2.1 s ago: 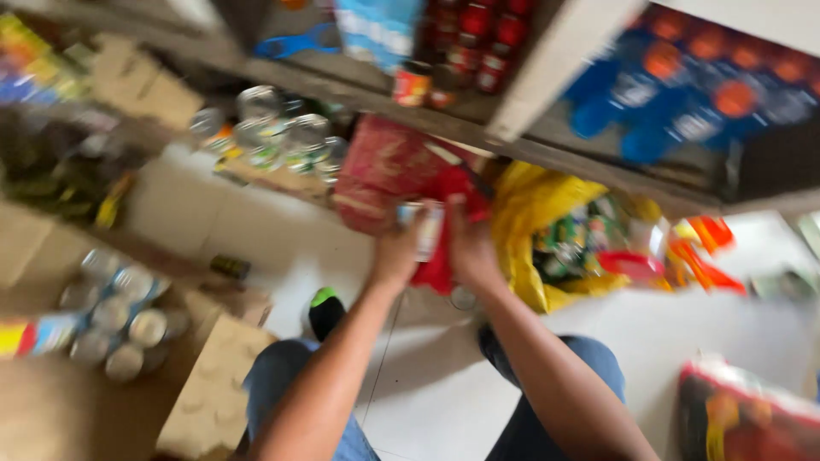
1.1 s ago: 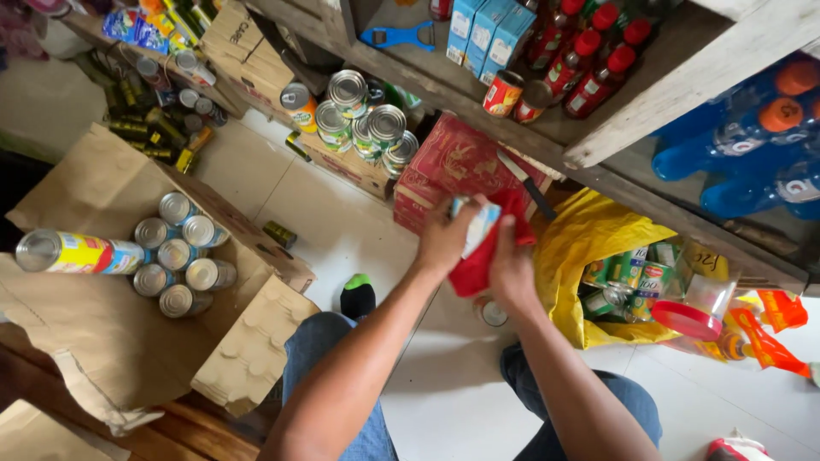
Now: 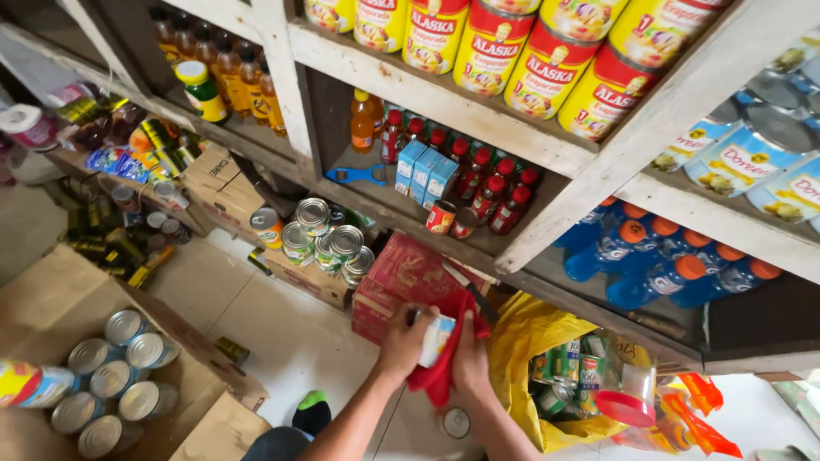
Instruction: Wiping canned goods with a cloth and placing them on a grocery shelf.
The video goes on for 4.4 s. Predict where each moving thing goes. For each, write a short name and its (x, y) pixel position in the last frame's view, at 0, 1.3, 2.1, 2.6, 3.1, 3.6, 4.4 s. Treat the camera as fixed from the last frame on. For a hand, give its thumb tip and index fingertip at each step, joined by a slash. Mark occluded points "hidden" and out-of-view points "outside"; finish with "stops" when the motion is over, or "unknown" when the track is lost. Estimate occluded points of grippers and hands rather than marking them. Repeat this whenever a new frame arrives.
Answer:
blue and white Doreen milk can: (433, 338) (437, 329) (433, 320) (429, 321) (417, 320) (439, 320) (432, 337)
red cloth: (451, 348) (459, 343) (445, 347) (445, 342) (445, 318) (506, 301) (503, 306)
left hand: (432, 315)/(433, 315) (442, 302)/(437, 307) (425, 290)/(428, 297) (425, 290)/(432, 303) (411, 283)/(430, 310) (435, 282)/(447, 303) (432, 310)/(446, 309)
right hand: (470, 319)/(464, 313) (464, 294)/(459, 315) (434, 339)/(450, 324) (426, 330)/(432, 329) (426, 337)/(433, 316) (516, 297)/(516, 275) (510, 302)/(521, 290)

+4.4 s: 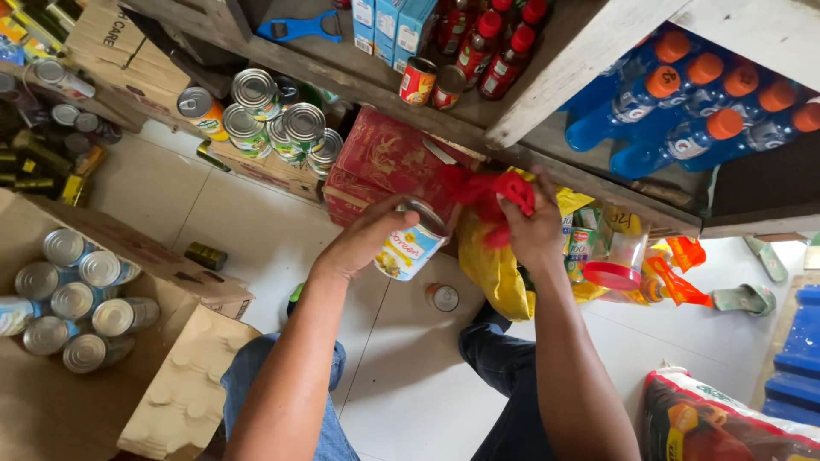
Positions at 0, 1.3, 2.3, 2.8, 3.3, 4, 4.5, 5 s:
blue and white Doreen milk can: (410, 243) (403, 210) (427, 225) (422, 224) (420, 226) (407, 210) stops
red cloth: (489, 199) (438, 273) (465, 206) (451, 236) (451, 227) (422, 253) stops
left hand: (407, 213)/(423, 209) (380, 173)/(409, 186) (426, 186)/(433, 209) (421, 187)/(423, 206) (418, 187)/(424, 207) (392, 179)/(408, 196) (395, 184)/(415, 195) (391, 180)/(414, 191)
right hand: (497, 193)/(509, 177) (447, 199)/(441, 212) (454, 206)/(472, 185) (452, 206)/(458, 187) (447, 210)/(451, 193) (409, 244)/(414, 224) (416, 248)/(422, 228) (417, 250)/(424, 228)

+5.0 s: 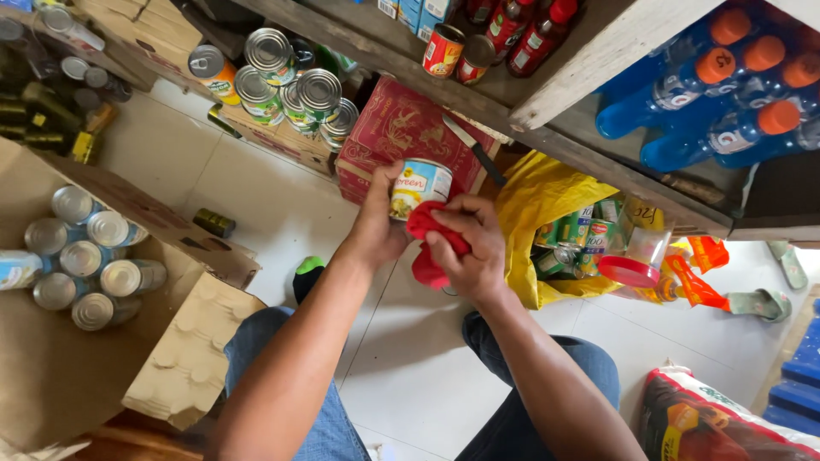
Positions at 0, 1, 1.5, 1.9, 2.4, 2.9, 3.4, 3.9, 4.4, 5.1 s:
blue and white Doreen milk can: (420, 191) (435, 206) (442, 214) (421, 202) (418, 196) (421, 198) (420, 192) (426, 195) (430, 204) (418, 192)
red cloth: (432, 238) (447, 216) (471, 205) (439, 237) (428, 239) (428, 239) (420, 228) (432, 229) (448, 216) (426, 225)
left hand: (401, 159)/(425, 172) (429, 167)/(433, 178) (447, 172)/(449, 186) (410, 156)/(425, 178) (403, 157)/(402, 166) (405, 147)/(406, 160) (412, 177)/(413, 176) (412, 169)/(415, 176) (422, 171)/(433, 185) (411, 169)/(410, 179)
right hand: (426, 235)/(435, 212) (442, 215)/(450, 195) (467, 194)/(480, 176) (430, 226)/(437, 203) (411, 232)/(418, 208) (410, 228)/(419, 205) (407, 233)/(414, 211) (420, 226)/(430, 204) (441, 205)/(452, 186) (409, 228)/(421, 206)

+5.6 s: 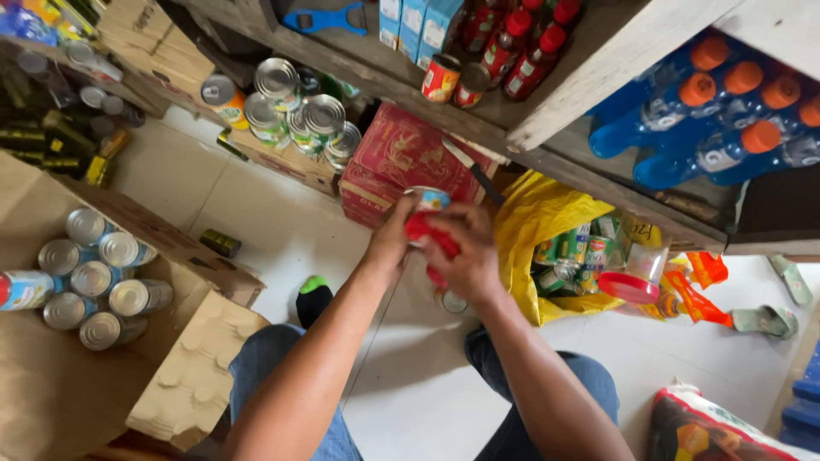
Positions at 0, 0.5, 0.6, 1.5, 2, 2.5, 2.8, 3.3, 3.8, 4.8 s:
blue and white Doreen milk can: (427, 211) (422, 212) (419, 212) (441, 226) (445, 226) (438, 224) (412, 213) (416, 213) (433, 219) (430, 221)
red cloth: (432, 241) (431, 245) (427, 255) (467, 232) (476, 232) (467, 236) (430, 259) (433, 255) (461, 246) (453, 245)
left hand: (425, 190)/(427, 198) (414, 177)/(415, 192) (408, 181)/(410, 192) (459, 200)/(451, 209) (432, 184)/(444, 202) (422, 184)/(442, 198) (384, 165)/(407, 188) (379, 169)/(416, 196) (406, 167)/(426, 188) (406, 166)/(425, 186)
right hand: (420, 239)/(429, 220) (420, 242)/(429, 221) (413, 251)/(420, 230) (465, 218)/(476, 202) (471, 213)/(483, 200) (464, 215)/(477, 200) (416, 256)/(427, 231) (437, 243)/(443, 224) (469, 217)/(478, 206) (450, 226)/(462, 212)

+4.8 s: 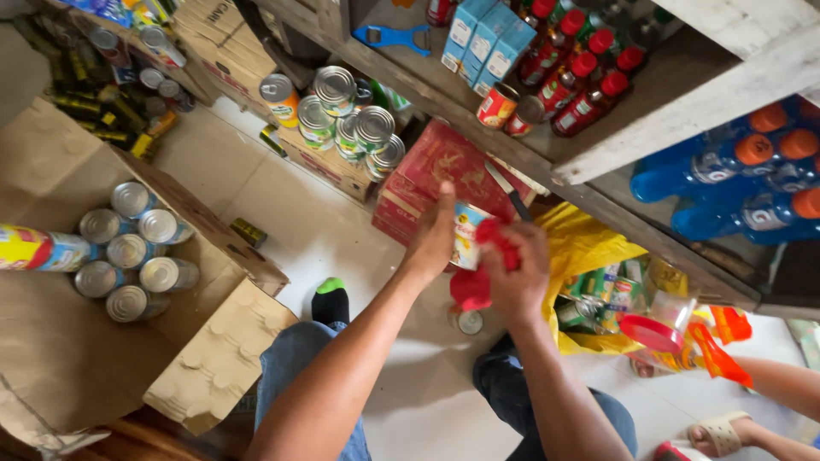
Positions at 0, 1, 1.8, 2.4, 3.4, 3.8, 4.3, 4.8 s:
blue and white Doreen milk can: (470, 236) (458, 224) (485, 245) (472, 241) (466, 228) (489, 240) (499, 244) (468, 242)
red cloth: (484, 262) (465, 268) (511, 251) (501, 251) (479, 266) (518, 247) (530, 236) (505, 260)
left hand: (461, 179)/(467, 201) (448, 193)/(458, 207) (477, 201)/(487, 222) (459, 199)/(468, 219) (466, 201)/(465, 220) (489, 199)/(498, 216) (512, 288)/(501, 222) (475, 272)/(482, 220)
right hand: (484, 244)/(498, 232) (462, 253)/(476, 240) (516, 229)/(525, 221) (506, 230)/(514, 220) (477, 245)/(491, 235) (525, 229)/(531, 221) (535, 219)/(540, 212) (496, 239)/(502, 220)

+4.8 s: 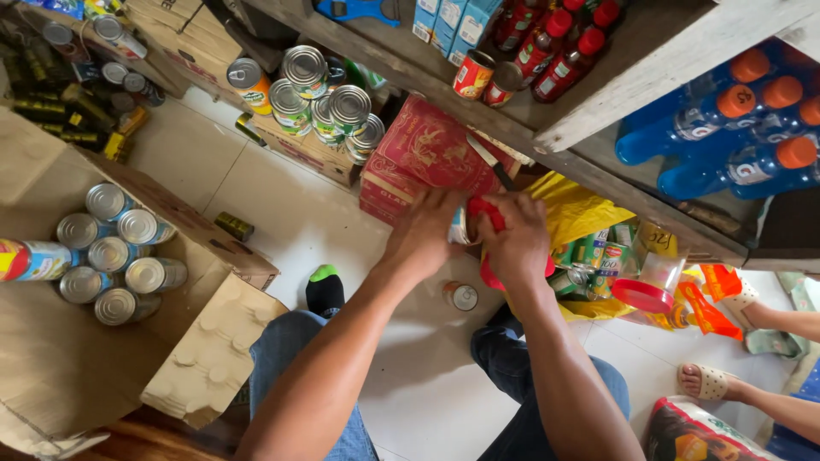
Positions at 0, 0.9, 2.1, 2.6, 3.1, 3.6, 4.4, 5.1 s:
red cloth: (491, 237) (485, 264) (483, 262) (492, 261) (491, 257) (495, 233) (489, 229) (483, 248)
right hand: (480, 216)/(485, 196) (466, 233)/(467, 220) (470, 229)/(471, 215) (478, 230)/(483, 214) (478, 231)/(483, 215) (493, 218)/(498, 203) (482, 210)/(489, 196) (478, 216)/(484, 209)

